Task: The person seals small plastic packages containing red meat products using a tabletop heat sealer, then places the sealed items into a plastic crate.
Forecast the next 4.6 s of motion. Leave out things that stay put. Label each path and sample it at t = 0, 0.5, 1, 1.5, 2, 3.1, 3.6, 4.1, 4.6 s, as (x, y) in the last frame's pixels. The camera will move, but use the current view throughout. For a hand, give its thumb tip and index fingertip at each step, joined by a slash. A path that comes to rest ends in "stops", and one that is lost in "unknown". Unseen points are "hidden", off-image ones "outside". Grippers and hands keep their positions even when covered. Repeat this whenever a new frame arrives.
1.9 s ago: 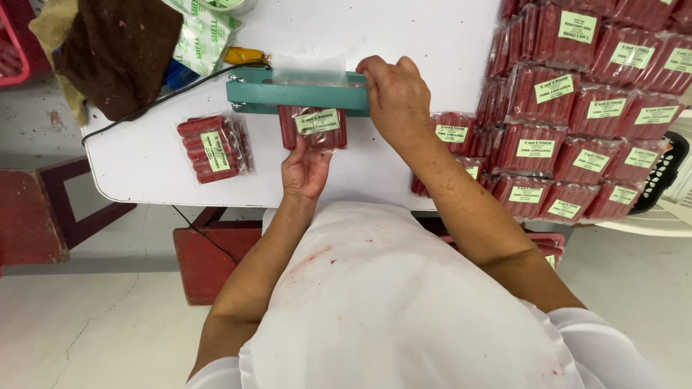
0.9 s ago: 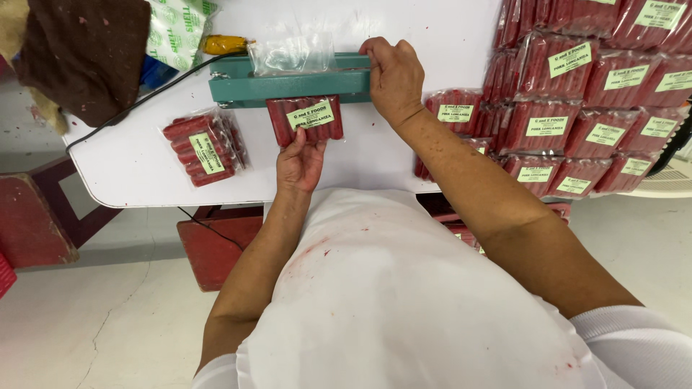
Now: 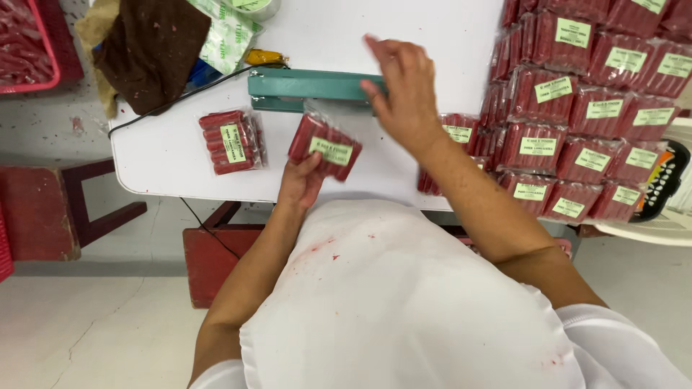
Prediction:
labeled red sausage pack: (325, 145) (277, 177) (226, 145) stops
labeled red sausage pack: (457, 132) (457, 132) (450, 135) (438, 129) (361, 163) (327, 122) (326, 122) (326, 121) (326, 127)
left hand: (322, 158)/(319, 137) (248, 166)/(263, 149) (222, 124)/(190, 121) (356, 165)/(350, 136) (348, 151)/(352, 138) (310, 127)/(315, 114) (316, 126)/(317, 116) (321, 129)/(318, 118) (320, 135)/(319, 123)
right hand: (363, 80)/(370, 37) (337, 200)/(325, 172) (453, 148)/(453, 104) (443, 145)/(458, 129) (385, 144)/(391, 144) (391, 60)/(381, 52) (394, 66)/(380, 59) (392, 62)/(380, 61) (386, 56)/(377, 57)

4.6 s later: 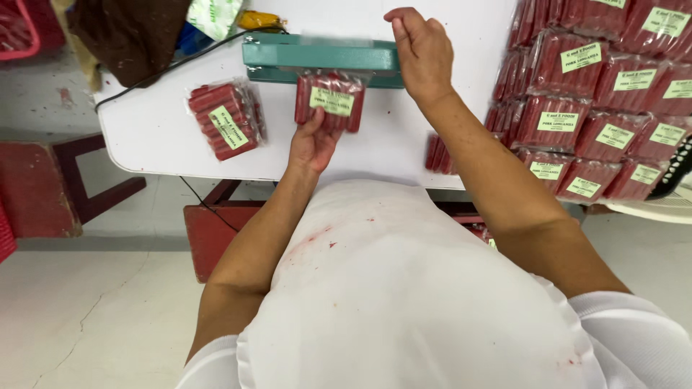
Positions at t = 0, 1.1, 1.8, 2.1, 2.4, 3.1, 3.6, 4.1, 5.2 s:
labeled red sausage pack: (330, 102) (225, 134) hidden hidden hidden hidden hidden hidden hidden
stack of red sausage packs: (229, 119) (226, 127) (317, 163) (431, 231) (425, 268) (427, 251) (414, 245) (419, 247) (464, 264)
left hand: (323, 110)/(321, 96) (219, 118)/(185, 107) (325, 156)/(324, 140) (447, 247)/(461, 207) (439, 296)/(446, 265) (422, 250)/(438, 262) (456, 237)/(476, 208) (459, 255)/(477, 226) (374, 208)/(382, 192)
right hand: (398, 20)/(387, 21) (242, 107)/(272, 96) (332, 163)/(356, 147) (456, 250)/(459, 240) (442, 296)/(443, 273) (437, 275)/(412, 256) (429, 247)/(426, 257) (433, 250)/(431, 257) (446, 209)/(474, 189)

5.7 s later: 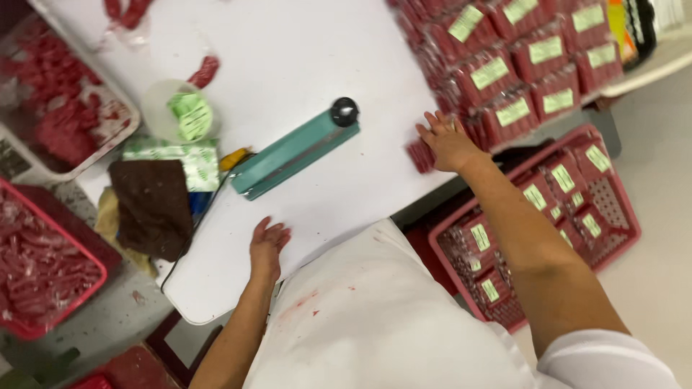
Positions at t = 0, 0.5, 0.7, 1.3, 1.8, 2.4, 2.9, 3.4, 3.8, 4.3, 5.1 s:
teal heat sealer: (296, 151) (294, 153) (295, 142) (300, 112) (300, 112) (300, 112) (305, 108) (293, 125) (293, 125) (293, 125) (287, 128)
labeled red sausage pack: (430, 151) (430, 151) (430, 151) (430, 151) (434, 142) (373, 166) (341, 197) (340, 199) (352, 198) (341, 159) (309, 148)
left hand: (278, 232)/(267, 219) (269, 211)/(241, 200) (279, 199)/(247, 189) (295, 182)/(269, 174) (356, 197)/(352, 182) (362, 152)/(364, 143) (328, 192)/(333, 179) (319, 194)/(328, 177) (330, 177)/(351, 172) (337, 156)/(328, 144) (308, 157)/(298, 157)
right hand: (439, 166)/(421, 129) (348, 147)/(320, 109) (353, 128)/(324, 99) (407, 129)/(381, 74) (447, 162)/(412, 127) (409, 112)/(393, 96) (367, 99)/(351, 28) (376, 133)/(373, 102) (356, 183)/(351, 165) (378, 66)/(380, 31) (350, 91)/(316, 76)

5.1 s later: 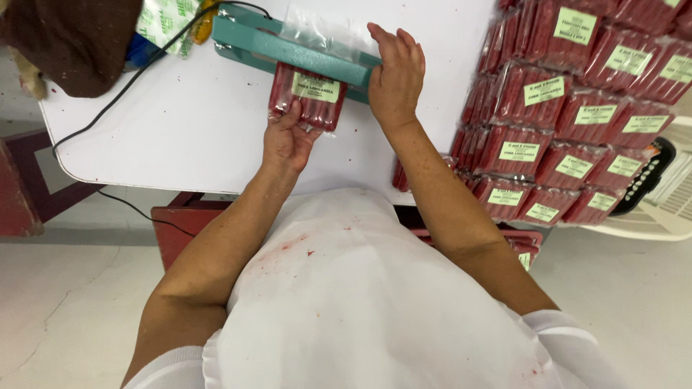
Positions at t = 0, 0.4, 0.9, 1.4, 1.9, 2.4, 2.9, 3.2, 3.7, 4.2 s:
labeled red sausage pack: (308, 95) (308, 97) (308, 96) (306, 99) (279, 153) (214, 146) (196, 130) stops
labeled red sausage pack: (429, 175) (429, 175) (429, 175) (429, 175) (429, 175) (427, 171) (418, 169) (361, 156) (321, 163) (326, 162)
left hand: (301, 103)/(291, 91) (303, 104)/(291, 98) (302, 104)/(291, 98) (298, 106)/(291, 90) (267, 153)/(272, 129) (214, 142)/(198, 132) (255, 138)/(229, 109) (363, 152)/(364, 123) (312, 147)/(320, 131) (318, 159)/(324, 139)
right hand: (391, 73)/(372, 28) (390, 75)/(366, 34) (390, 75)/(364, 34) (382, 60)/(371, 32) (290, 166)/(291, 119) (395, 180)/(386, 151) (422, 188)/(423, 171) (366, 163)/(386, 130) (348, 159)/(356, 110) (419, 91)/(432, 68)

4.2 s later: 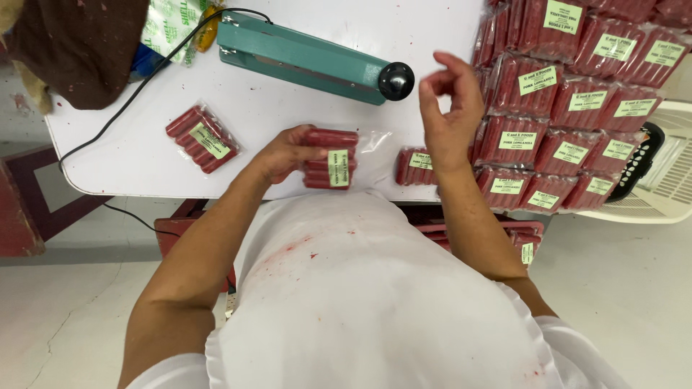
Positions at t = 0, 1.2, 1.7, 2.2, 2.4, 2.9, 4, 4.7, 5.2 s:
labeled red sausage pack: (333, 159) (307, 91) (306, 94) (302, 115) (293, 146) (240, 168) (199, 138) stops
labeled red sausage pack: (418, 165) (418, 165) (418, 165) (418, 165) (418, 165) (418, 165) (333, 158) (326, 161) (313, 99)
left hand: (326, 156)/(330, 136) (290, 98)/(284, 90) (290, 99)/(286, 86) (287, 129)/(284, 105) (272, 152)/(277, 120) (221, 158)/(227, 138) (325, 145)/(340, 127) (319, 156)/(320, 138) (297, 104)/(296, 92)
right hand: (424, 81)/(437, 57) (377, 52)/(363, 48) (377, 53)/(363, 50) (360, 52)/(356, 43) (325, 109)/(320, 76) (362, 167)/(351, 142) (360, 147)/(345, 118) (429, 89)/(434, 68) (368, 49)/(361, 43)

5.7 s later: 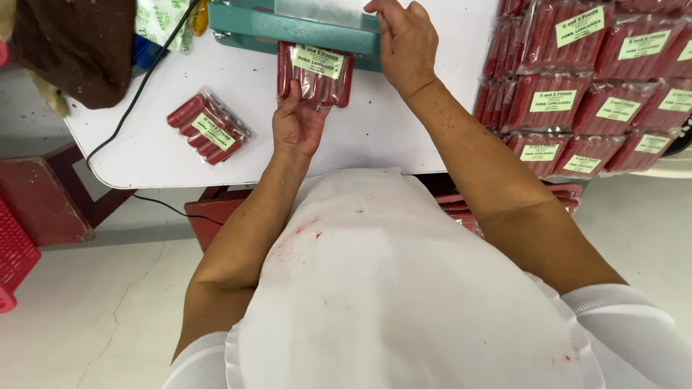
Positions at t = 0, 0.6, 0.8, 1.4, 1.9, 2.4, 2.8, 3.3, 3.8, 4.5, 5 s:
teal heat sealer: (303, 29) (303, 29) (304, 30) (315, 36) stops
labeled red sausage pack: (315, 73) (315, 73) (317, 74) (299, 147) (283, 149) (202, 139) (208, 133) stops
labeled red sausage pack: hidden hidden hidden hidden hidden hidden hidden hidden outside (329, 161) (306, 154)
left hand: (295, 82)/(296, 72) (297, 85)/(297, 70) (305, 88)/(299, 70) (274, 148)/(285, 116) (261, 144)/(264, 123) (181, 137)/(169, 130) (191, 130)/(151, 136) (233, 122)/(174, 119) (274, 138)/(239, 113) (320, 138)/(334, 120) (294, 135)/(304, 121)
right hand: (385, 15)/(370, 11) (385, 16)/(369, 16) (386, 16)/(372, 16) (320, 133)/(307, 89) (303, 166)/(289, 122) (381, 162)/(373, 142) (403, 151)/(402, 137) outside outside (345, 153)/(353, 101) (336, 151)/(327, 97)

